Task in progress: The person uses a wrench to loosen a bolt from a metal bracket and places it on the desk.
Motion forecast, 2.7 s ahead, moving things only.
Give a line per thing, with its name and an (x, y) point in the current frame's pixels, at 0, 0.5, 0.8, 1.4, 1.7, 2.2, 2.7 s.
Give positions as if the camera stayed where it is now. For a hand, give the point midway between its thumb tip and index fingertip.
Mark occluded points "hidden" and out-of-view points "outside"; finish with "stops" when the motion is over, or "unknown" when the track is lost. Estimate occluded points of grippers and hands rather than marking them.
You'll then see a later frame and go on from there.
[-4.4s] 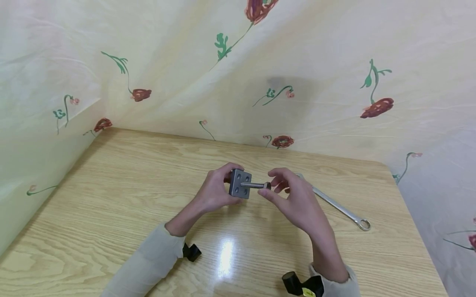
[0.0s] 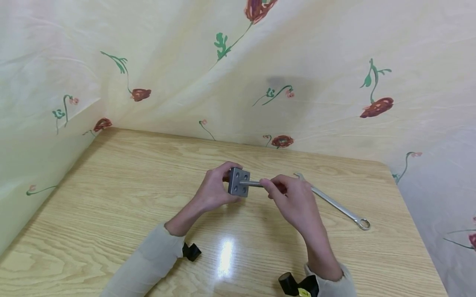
square metal bracket with holes: (238, 182) (238, 182) (238, 182) (237, 181) (237, 181) (235, 183) (217, 175)
left hand: (250, 184) (250, 184) (249, 184) (249, 183) (249, 183) (247, 184) (229, 177)

